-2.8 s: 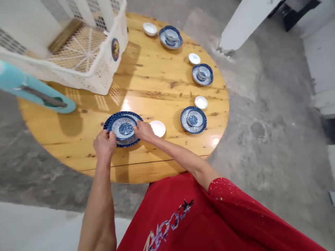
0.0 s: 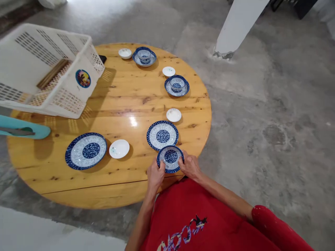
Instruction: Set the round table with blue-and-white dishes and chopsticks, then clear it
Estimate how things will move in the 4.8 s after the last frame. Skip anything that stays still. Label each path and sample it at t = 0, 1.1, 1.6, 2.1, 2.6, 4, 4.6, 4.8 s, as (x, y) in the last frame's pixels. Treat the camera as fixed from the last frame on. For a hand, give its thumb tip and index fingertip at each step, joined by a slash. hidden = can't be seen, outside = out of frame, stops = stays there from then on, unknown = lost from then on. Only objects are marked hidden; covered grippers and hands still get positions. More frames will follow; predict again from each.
blue-and-white bowl: (171, 159) (221, 136) (235, 119) (215, 97) (188, 75) (175, 82) (193, 80) (200, 77)
left hand: (161, 161)/(163, 163) (220, 137)/(217, 143) (234, 119)/(234, 125) (212, 98)/(214, 103) (186, 79)/(185, 83) (174, 82)/(172, 88) (191, 79)/(187, 83) (198, 76)/(194, 79)
right hand: (180, 158)/(180, 153) (230, 134)/(225, 132) (242, 117)/(236, 116) (220, 92)/(215, 95) (194, 71)/(192, 75) (178, 77)/(177, 80) (197, 75)/(193, 77) (204, 72)/(199, 74)

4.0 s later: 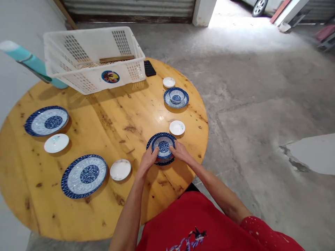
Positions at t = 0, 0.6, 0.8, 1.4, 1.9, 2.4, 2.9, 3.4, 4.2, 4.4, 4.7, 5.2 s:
blue-and-white bowl: (164, 146) (173, 169) (187, 173) (257, 171) (253, 146) (226, 110) (191, 87) (177, 90) (176, 93) stops
left hand: (158, 147)/(158, 146) (165, 168)/(166, 162) (181, 172)/(181, 166) (256, 168)/(249, 163) (252, 143)/(245, 141) (224, 109)/(218, 110) (189, 89)/(187, 92) (177, 93)/(175, 97) (175, 96)/(168, 98) (175, 95)/(168, 98) (175, 92)/(170, 99) (176, 91)/(173, 97)
right hand: (171, 146)/(171, 146) (183, 168)/(180, 164) (197, 174)/(194, 168) (266, 173)/(258, 168) (259, 145)/(252, 145) (231, 109)/(226, 111) (196, 84)/(195, 86) (181, 85)/(178, 87) (180, 88)/(173, 86) (179, 88)/(173, 86) (178, 89)/(176, 91) (181, 90)/(174, 92)

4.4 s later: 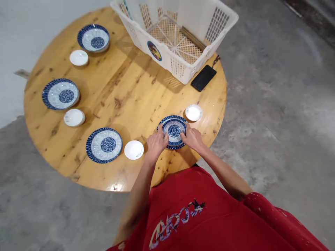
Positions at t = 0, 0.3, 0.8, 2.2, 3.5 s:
blue-and-white bowl: (174, 130) (173, 132) (172, 133) (201, 164) (246, 96)
left hand: (166, 134)/(161, 127) (168, 132)/(164, 128) (170, 133)/(169, 130) unknown
right hand: (182, 133)/(186, 124) (178, 133)/(181, 130) (179, 137)/(178, 128) (216, 175)/(211, 160) (265, 91)/(248, 84)

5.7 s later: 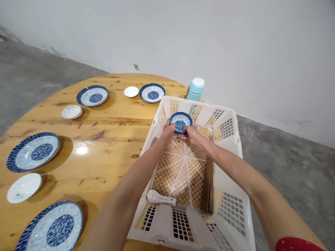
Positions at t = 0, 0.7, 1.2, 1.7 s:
left hand: (177, 123)/(176, 123) (179, 122)/(175, 123) (47, 174)/(65, 162) outside
right hand: (182, 130)/(182, 127) (186, 126)/(188, 130) (189, 146)/(189, 146) outside

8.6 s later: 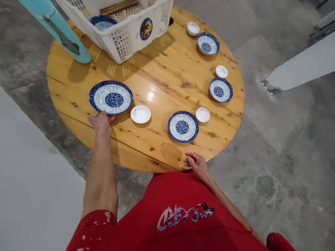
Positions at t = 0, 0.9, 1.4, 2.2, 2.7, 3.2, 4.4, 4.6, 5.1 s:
blue-and-white plate: (111, 98) (183, 126) (184, 126) (183, 125) (191, 144) (212, 149) (264, 140) (263, 134) (249, 101)
left hand: (106, 105)/(106, 111) (170, 133)/(170, 138) (171, 130)/(168, 137) (174, 126)/(170, 132) (181, 148)/(179, 154) (203, 148)/(198, 155) (257, 139)/(253, 144) (258, 133)/(253, 139) (245, 102)/(243, 108)
right hand: (187, 157)/(184, 155) (198, 128)/(199, 133) (198, 128)/(198, 132) (195, 127)/(195, 131) (201, 143)/(204, 146) (224, 149)/(223, 153) (277, 142)/(273, 146) (276, 135)/(270, 138) (261, 98)/(259, 104)

